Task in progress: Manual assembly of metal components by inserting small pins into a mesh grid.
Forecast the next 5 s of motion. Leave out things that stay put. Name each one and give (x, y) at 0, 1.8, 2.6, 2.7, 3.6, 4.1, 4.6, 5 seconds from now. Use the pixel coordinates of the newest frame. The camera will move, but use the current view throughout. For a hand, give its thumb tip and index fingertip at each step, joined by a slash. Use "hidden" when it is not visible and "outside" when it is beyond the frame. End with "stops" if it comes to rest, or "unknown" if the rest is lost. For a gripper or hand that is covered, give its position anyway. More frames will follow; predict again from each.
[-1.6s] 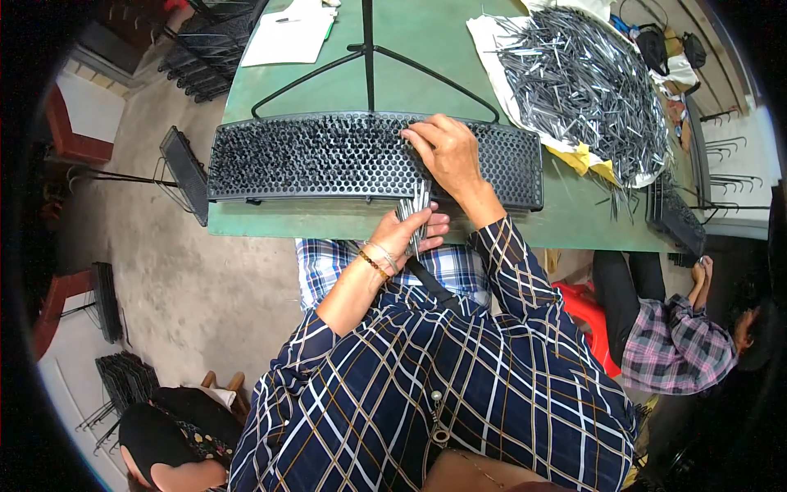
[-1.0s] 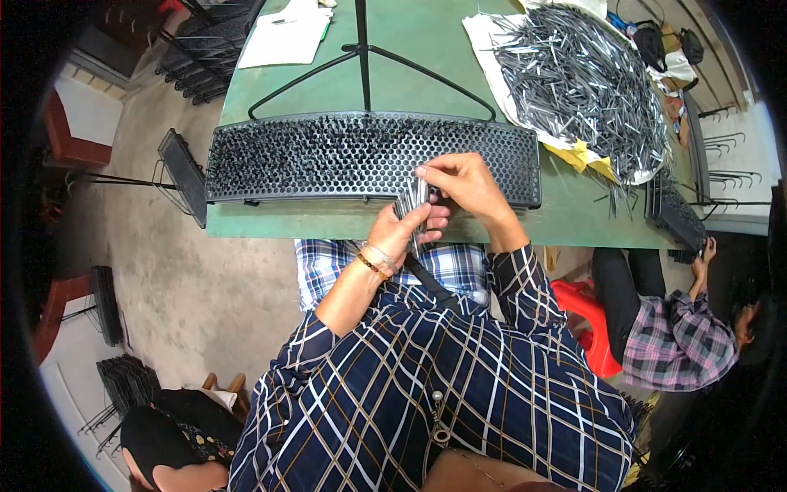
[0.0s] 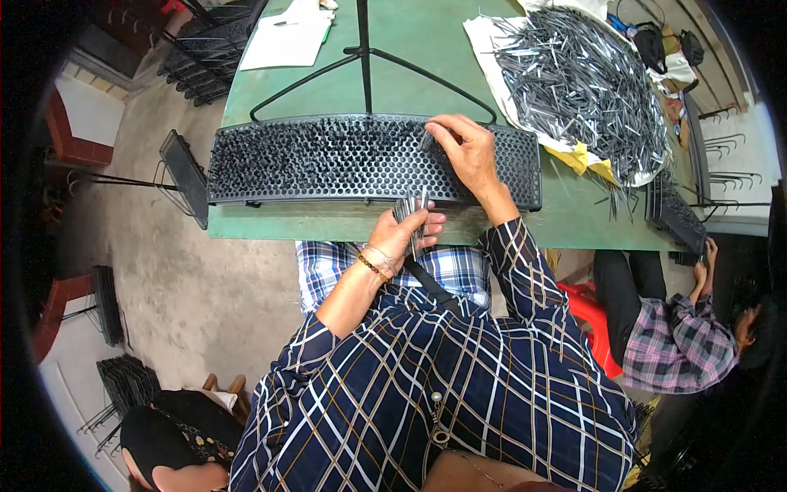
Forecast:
right hand: (435, 128)/(435, 121) (423, 140)/(426, 133) (430, 136)/(435, 129) (431, 139)/(434, 130) (440, 141)/(443, 135) (420, 184)/(418, 182) (418, 130)/(420, 119) (404, 147)/(406, 137)

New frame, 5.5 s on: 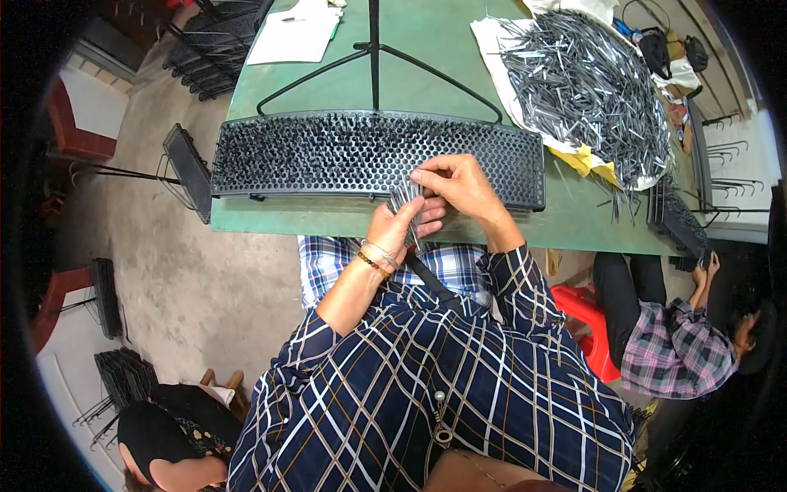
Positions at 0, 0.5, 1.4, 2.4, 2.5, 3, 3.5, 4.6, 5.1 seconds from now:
right hand: (414, 175)/(415, 177) (439, 133)/(439, 131) (426, 137)/(428, 129) (429, 139)/(430, 129) (431, 137)/(431, 127) (431, 140)/(432, 132) (436, 136)/(437, 129) (397, 146)/(400, 137) (425, 178)/(425, 179)

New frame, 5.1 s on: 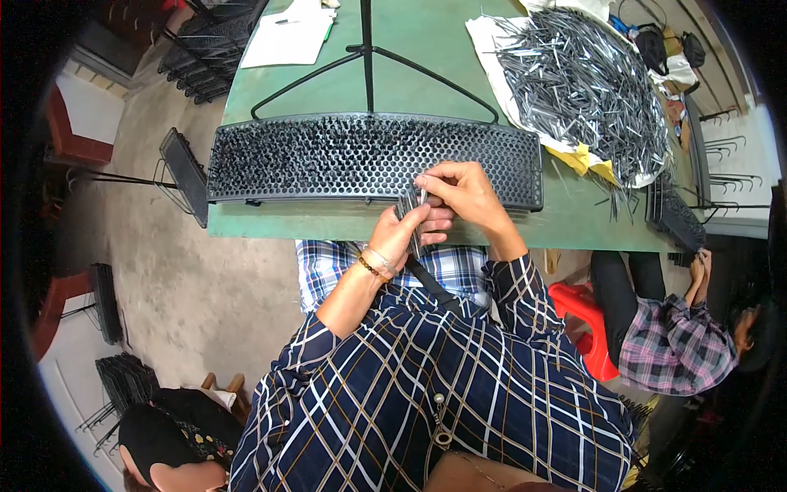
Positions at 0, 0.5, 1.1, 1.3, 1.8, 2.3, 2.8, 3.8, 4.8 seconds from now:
right hand: (421, 180)/(422, 181) (439, 126)/(439, 121) (454, 127)/(454, 123) (454, 130)/(455, 126) (436, 144)/(441, 139) (430, 135)/(433, 132) (439, 126)/(445, 123) (421, 179)/(421, 184) (424, 144)/(426, 136)

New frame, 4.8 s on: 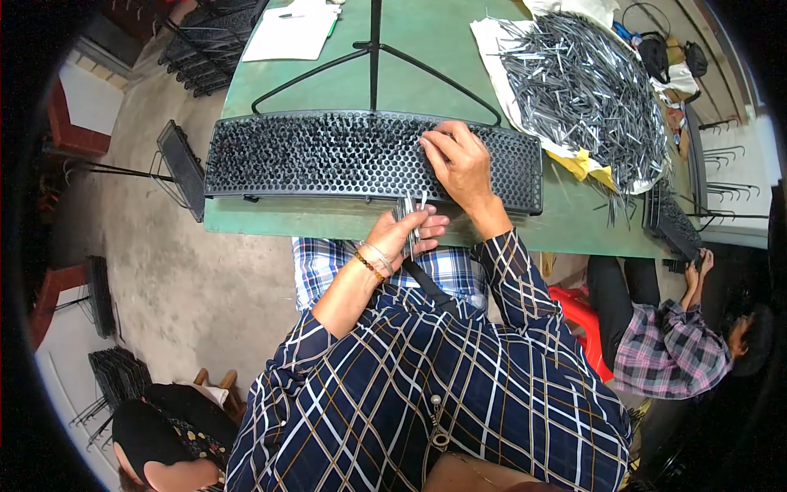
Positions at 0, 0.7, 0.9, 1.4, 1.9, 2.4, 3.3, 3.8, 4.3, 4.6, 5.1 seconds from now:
left hand: (427, 210)/(434, 209) (425, 203)/(434, 199) (428, 205)/(437, 204) (430, 211)/(440, 208) (431, 207)/(439, 202) (426, 206)/(434, 202) (414, 196)/(423, 194) (406, 190)/(419, 194) (412, 194)/(425, 197) stops
right hand: (428, 144)/(431, 136) (427, 179)/(429, 175) (452, 139)/(451, 138) (439, 141)/(441, 134) (442, 135)/(448, 134) (435, 147)/(439, 139) (419, 170)/(419, 170) (424, 156)/(424, 157) (421, 133)/(421, 130) (418, 139)/(419, 134) (412, 145)/(415, 138)

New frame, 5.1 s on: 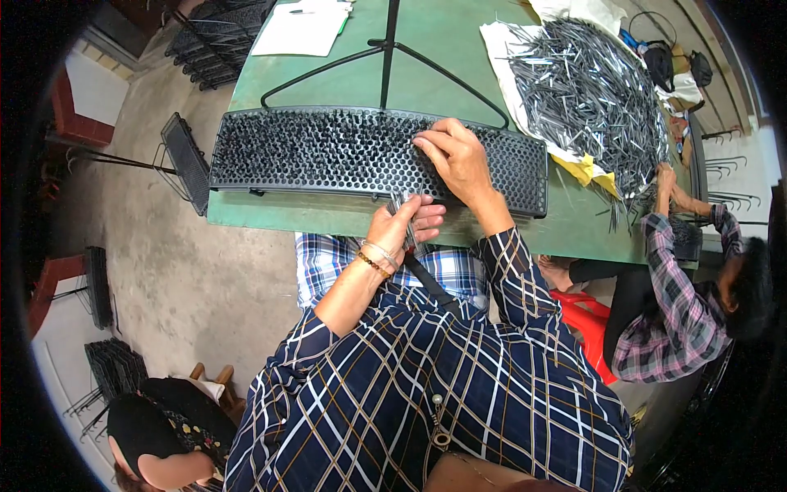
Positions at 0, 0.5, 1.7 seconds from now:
bundle of thin metal pins: (403, 209) (404, 208) (419, 216)
left hand: (417, 197)/(430, 200) (417, 192)/(432, 194) (436, 215)/(445, 212)
right hand: (421, 144)/(424, 138) (428, 169)/(429, 165) (443, 139)/(446, 133)

